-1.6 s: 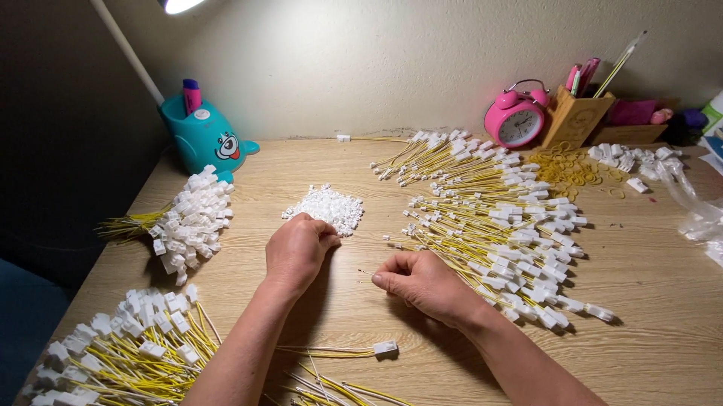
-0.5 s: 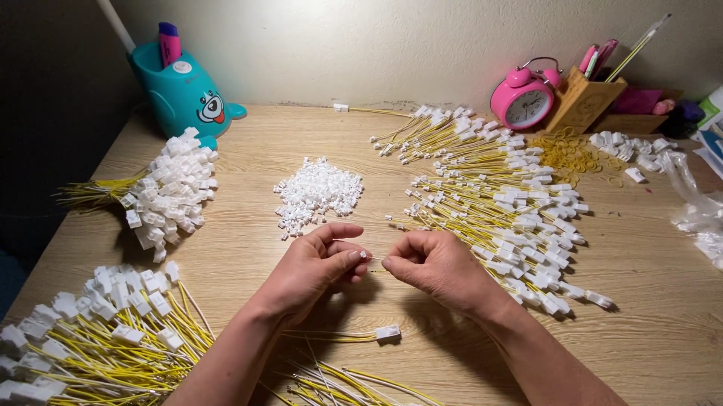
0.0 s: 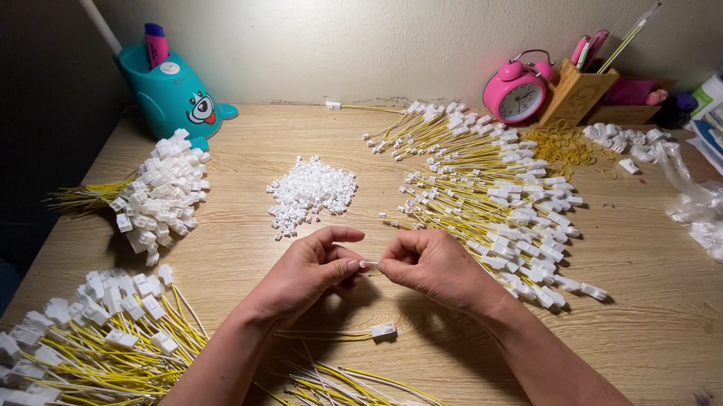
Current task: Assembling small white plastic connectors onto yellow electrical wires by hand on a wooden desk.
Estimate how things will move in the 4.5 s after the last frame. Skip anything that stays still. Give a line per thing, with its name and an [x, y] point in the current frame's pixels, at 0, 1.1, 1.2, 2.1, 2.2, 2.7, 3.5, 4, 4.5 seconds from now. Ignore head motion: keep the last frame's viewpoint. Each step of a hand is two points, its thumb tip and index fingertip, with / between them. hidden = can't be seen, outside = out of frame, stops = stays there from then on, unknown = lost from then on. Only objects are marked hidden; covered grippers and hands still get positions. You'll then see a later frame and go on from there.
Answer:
yellow and white wire pair with plug: [376, 264] [382, 268] [383, 266] [377, 250] stops
left hand: [359, 264]/[361, 237] [370, 273]/[369, 238] [369, 269]/[367, 234] [357, 251]/[355, 230] stops
right hand: [383, 268]/[383, 269] [379, 268]/[380, 269] [382, 264]/[381, 266] [385, 246]/[390, 248] [383, 247]/[389, 244] [379, 246]/[388, 246] [378, 252]/[389, 250] stops

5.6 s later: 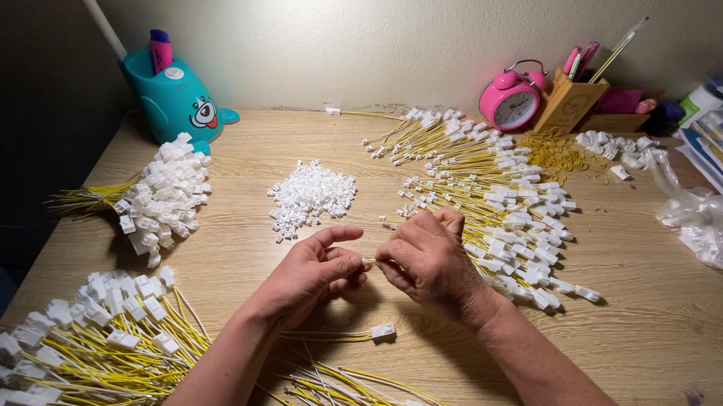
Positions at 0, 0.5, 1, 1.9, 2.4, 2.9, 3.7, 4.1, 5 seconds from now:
yellow and white wire pair with plug: [376, 261] [378, 259] [439, 291] [439, 291] [439, 291] [439, 291] hidden hidden hidden
small white connector: [365, 261] [367, 259] [415, 257] [415, 257] [415, 257] [415, 257] hidden hidden hidden
yellow and white wire pair with plug: [337, 336] [337, 336] [336, 338] [407, 281] [405, 273] [403, 276] [376, 267] [383, 263] [383, 263]
left hand: [362, 259]/[361, 235] [364, 261]/[360, 235] [361, 263]/[368, 241] [360, 265]/[360, 276] [355, 264]/[359, 247] [350, 251]/[355, 259] [371, 260]/[375, 267] [322, 227]/[319, 212] [347, 238]/[348, 231]
right hand: [372, 260]/[382, 258] [373, 254]/[385, 256] [374, 357]/[371, 327] [458, 299]/[462, 296] [451, 295]/[456, 293] [451, 295]/[456, 295] [378, 268]/[372, 270] [384, 254]/[388, 265] [388, 256]/[386, 261]

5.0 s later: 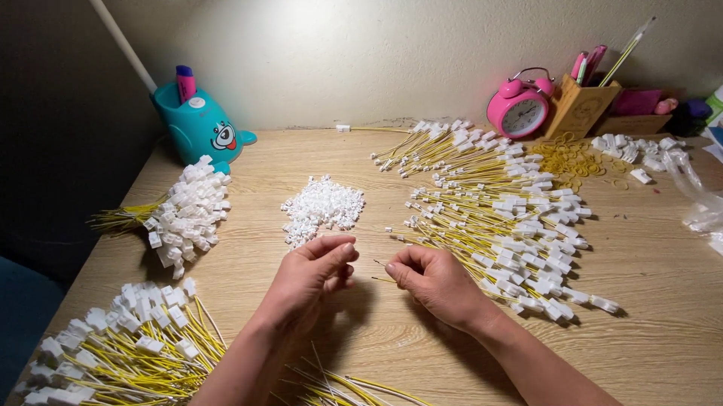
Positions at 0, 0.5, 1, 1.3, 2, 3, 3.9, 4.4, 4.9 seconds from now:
left hand: [351, 248]/[354, 241] [362, 268]/[369, 262] [363, 269]/[369, 265] [365, 271]/[371, 266] [369, 273]/[375, 271] [370, 271]/[370, 260] [363, 265]/[363, 251] [365, 269]/[365, 251] [367, 271]/[366, 250]
right hand: [392, 264]/[390, 269] [385, 272]/[391, 289] [384, 276]/[395, 293] [386, 275]/[395, 291] [389, 276]/[395, 289] [388, 264]/[387, 273] [383, 274]/[387, 276] [389, 270]/[394, 273] [389, 271]/[393, 274]

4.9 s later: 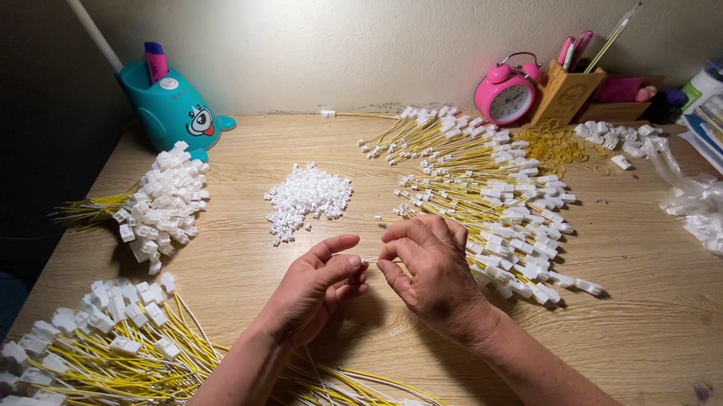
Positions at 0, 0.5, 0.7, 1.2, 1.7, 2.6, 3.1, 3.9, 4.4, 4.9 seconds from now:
yellow and white wire pair with plug: [378, 258] [378, 262] [378, 264] [380, 263] [381, 265] [381, 266] [380, 270] [379, 269] [386, 269] [389, 271]
right hand: [381, 262]/[386, 265] [380, 265]/[385, 269] [380, 266]/[384, 270] [383, 264]/[386, 270] [381, 266]/[387, 270] [382, 264]/[386, 269] [378, 268]/[382, 272] [379, 267]/[380, 271] [379, 276]/[382, 274] [386, 275]/[388, 281]

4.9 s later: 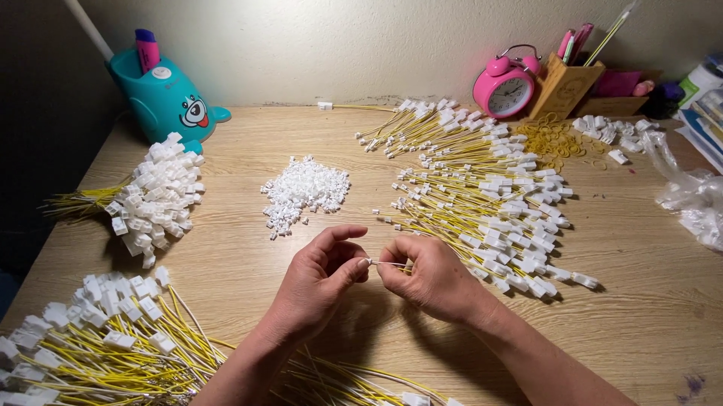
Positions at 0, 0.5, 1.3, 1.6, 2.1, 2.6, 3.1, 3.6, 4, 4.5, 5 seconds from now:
yellow and white wire pair with plug: [387, 264] [389, 260] [392, 258] [403, 245] [450, 266] hidden hidden hidden hidden hidden hidden
small white connector: [368, 261] [369, 259] [372, 260] [385, 243] [413, 240] hidden hidden hidden hidden hidden hidden
yellow and white wire pair with plug: hidden hidden [401, 379] [401, 379] [394, 379] [439, 287] [409, 288] [408, 283] [375, 256] stops
left hand: [367, 263]/[367, 234] [367, 261]/[366, 229] [371, 261]/[368, 231] [356, 252]/[356, 223] [353, 259]/[360, 238] [340, 237]/[350, 225] [357, 248]/[364, 241] [359, 247]/[363, 243] [363, 248]/[365, 244] [320, 225]/[315, 209] [306, 222]/[307, 223]
right hand: [384, 268]/[386, 274] [384, 265]/[386, 271] [377, 267]/[381, 263] [400, 250]/[400, 246] outside/[441, 386] [486, 335]/[484, 338] [458, 321]/[460, 329] [459, 305]/[459, 320] [381, 261]/[379, 253] [374, 247]/[371, 254] [376, 249]/[374, 254]

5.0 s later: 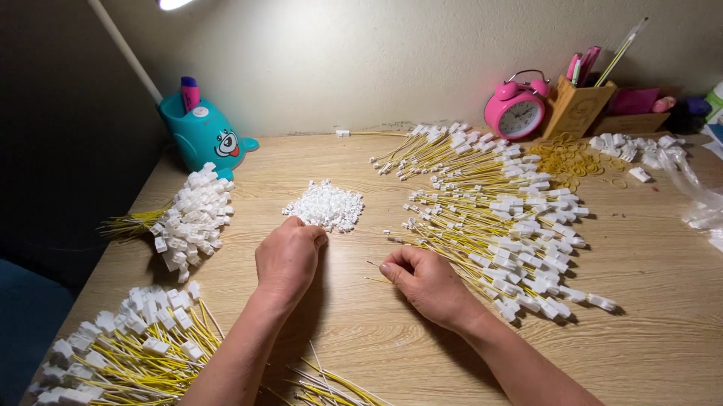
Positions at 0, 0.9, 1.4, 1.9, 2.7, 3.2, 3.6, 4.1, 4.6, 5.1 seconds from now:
small white connector: hidden [362, 256] [368, 261] [371, 267] [380, 268] [365, 259] [368, 260] [372, 265] stops
left hand: [322, 241]/[324, 242] [358, 256]/[364, 250] [364, 262]/[371, 258] [367, 266]/[370, 264] [376, 269]/[381, 272] [361, 259]/[366, 264] [363, 261]/[368, 266] [367, 266]/[373, 271] [372, 270]/[377, 276] [373, 266]/[378, 274]
right hand: [384, 266]/[383, 271] [383, 267]/[382, 276] [384, 269]/[388, 281] [387, 268]/[397, 288] [388, 268]/[394, 279] [375, 276]/[379, 275] [380, 273]/[382, 280] [392, 271]/[393, 278] stops

